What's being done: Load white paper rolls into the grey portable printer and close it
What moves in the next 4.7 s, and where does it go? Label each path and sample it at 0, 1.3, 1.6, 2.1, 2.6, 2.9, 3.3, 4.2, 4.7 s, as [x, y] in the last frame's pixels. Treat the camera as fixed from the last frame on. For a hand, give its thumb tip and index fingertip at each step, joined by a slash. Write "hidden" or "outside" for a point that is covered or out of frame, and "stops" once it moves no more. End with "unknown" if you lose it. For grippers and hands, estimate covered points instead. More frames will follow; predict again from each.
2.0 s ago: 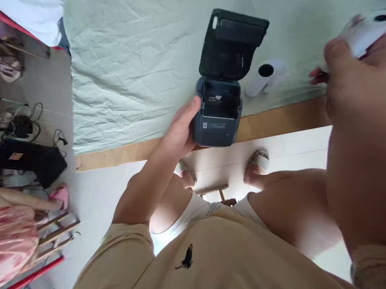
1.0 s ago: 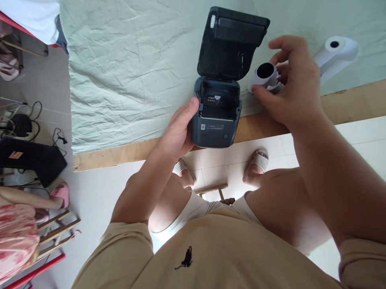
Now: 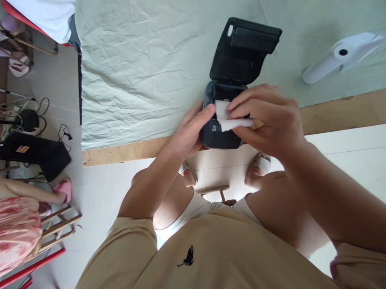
thin white paper roll with wide core: [232, 113] [226, 131] [225, 130] [224, 132] [226, 110] [229, 112] [246, 101] [278, 80] [273, 83]
left hand: [215, 102]/[221, 108] [217, 100]/[220, 102] [191, 90]/[218, 101] [195, 95]/[211, 109] [200, 94]/[214, 106] [202, 94]/[209, 116] [199, 95]/[211, 113] [199, 95]/[210, 104] [194, 94]/[211, 102]
right hand: [232, 118]/[230, 121] [230, 114]/[231, 81] [235, 112]/[235, 79] [237, 117]/[239, 89] [258, 89]/[252, 78] [240, 100]/[237, 102] [252, 105]/[252, 82] [259, 85]/[272, 71] [324, 74]/[343, 36]

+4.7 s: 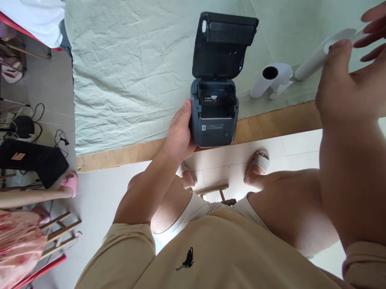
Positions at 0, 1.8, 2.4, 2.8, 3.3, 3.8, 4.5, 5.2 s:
thick white paper roll with narrow core: [317, 59] [281, 72] [221, 105] [217, 116] [217, 119] [218, 134] [219, 131] [216, 132]
left hand: [185, 95]/[204, 103] [186, 95]/[204, 102] [201, 102]/[208, 107] [218, 117]/[205, 103] [219, 117]/[206, 103] [208, 101]/[208, 103] [212, 95]/[211, 99] [186, 94]/[205, 101]
right hand: [315, 70]/[331, 33] [236, 98]/[263, 54] [229, 103]/[221, 108] [242, 117]/[239, 113] [253, 91]/[267, 61] [229, 110]/[241, 109] [220, 117]/[251, 121] [220, 121]/[247, 113]

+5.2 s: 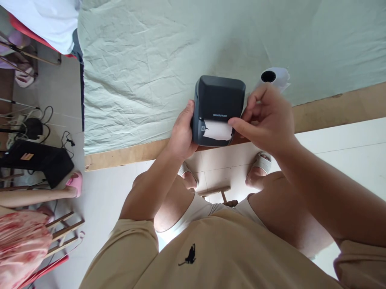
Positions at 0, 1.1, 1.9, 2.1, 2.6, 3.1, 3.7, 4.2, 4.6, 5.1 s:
thin white paper roll with wide core: [269, 80] [269, 80] [267, 80] [277, 69] [222, 103] [218, 115] [221, 133] [219, 134] stops
thick white paper roll with narrow core: [218, 131] [351, 50] [317, 65] stops
left hand: [189, 96]/[208, 102] [202, 100]/[213, 105] [199, 95]/[214, 102] [203, 98]/[213, 102] [205, 102]/[211, 103] [219, 115]/[211, 105] [216, 113]/[210, 102] [210, 106]/[213, 105] [207, 103]/[214, 104] [192, 97]/[213, 105]
right hand: [221, 121]/[247, 113] [348, 41]/[350, 28] [250, 95]/[259, 66] [249, 93]/[278, 56] [231, 103]/[225, 107] [240, 112]/[244, 93] [233, 114]/[236, 78] [224, 114]/[226, 79] [224, 115]/[226, 79] [228, 126]/[231, 81]

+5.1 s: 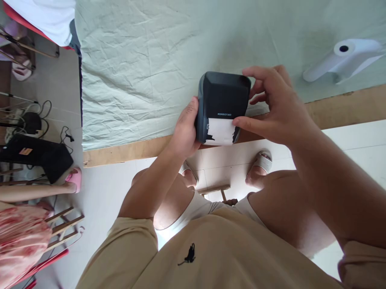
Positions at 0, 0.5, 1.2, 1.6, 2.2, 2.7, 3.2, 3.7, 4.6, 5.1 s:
thin white paper roll with wide core: [220, 132] [224, 106] [255, 78] [296, 66] [270, 75] stops
thick white paper roll with narrow core: [330, 60] [330, 60] [330, 60] [330, 60] [330, 60] [323, 61] [324, 67] hidden [223, 115] [224, 130]
left hand: [195, 93]/[217, 101] [195, 93]/[212, 102] [198, 92]/[208, 109] [196, 91]/[209, 102] [194, 90]/[210, 103] [193, 89]/[209, 103] [197, 91]/[212, 100] [195, 86]/[217, 98] [228, 117]/[216, 104] [227, 106]/[215, 99]
right hand: [232, 124]/[237, 76] [260, 70]/[259, 66] [260, 94]/[258, 63] [258, 77]/[279, 74] [322, 65]/[364, 16] [302, 82]/[316, 47] [300, 90]/[319, 41] [259, 89]/[288, 39] [248, 96]/[262, 53] [232, 109]/[258, 115]

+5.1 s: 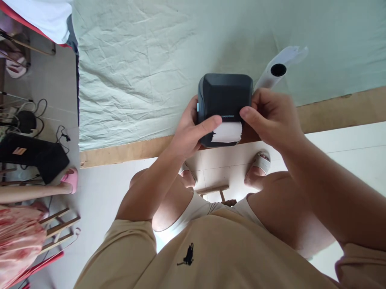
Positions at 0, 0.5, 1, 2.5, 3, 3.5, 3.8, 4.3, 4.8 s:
thin white paper roll with wide core: [271, 76] [271, 76] [271, 76] [271, 76] [271, 76] [270, 82] [270, 86] [271, 84] [272, 83]
thick white paper roll with narrow core: [227, 132] [228, 131] [220, 132] [376, 39] [336, 61] stops
left hand: [229, 107]/[216, 100] [206, 91]/[219, 95] [190, 94]/[211, 102] [208, 100]/[218, 105] [210, 100]/[219, 106] [210, 100]/[217, 107] [211, 99]/[218, 106] [207, 99]/[218, 106] [206, 101]/[217, 106]
right hand: [234, 110]/[259, 117] [237, 115]/[255, 118] [228, 130]/[257, 113] [344, 49]/[366, 37] [315, 68]/[355, 27] [260, 98]/[266, 67] [258, 102]/[258, 80] [256, 99]/[259, 77] [260, 97]/[263, 74]

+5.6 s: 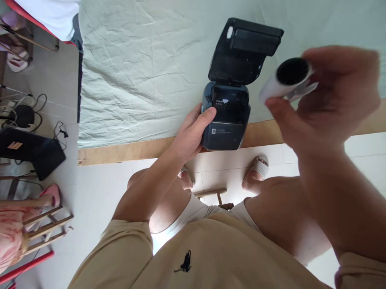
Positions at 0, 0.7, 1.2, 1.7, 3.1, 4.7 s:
thin white paper roll with wide core: [285, 81] [224, 124] [225, 119] [227, 116] [227, 117] [229, 140]
left hand: [213, 103]/[220, 110] [218, 110]/[214, 107] [223, 117]/[214, 105] [229, 128]/[213, 104] [209, 106]/[215, 102] [224, 105]/[223, 104]
right hand: [264, 105]/[280, 66] [228, 132]/[227, 134] [231, 127]/[227, 124] [234, 126]/[239, 117] [230, 128]/[231, 130] [234, 130]/[239, 83]

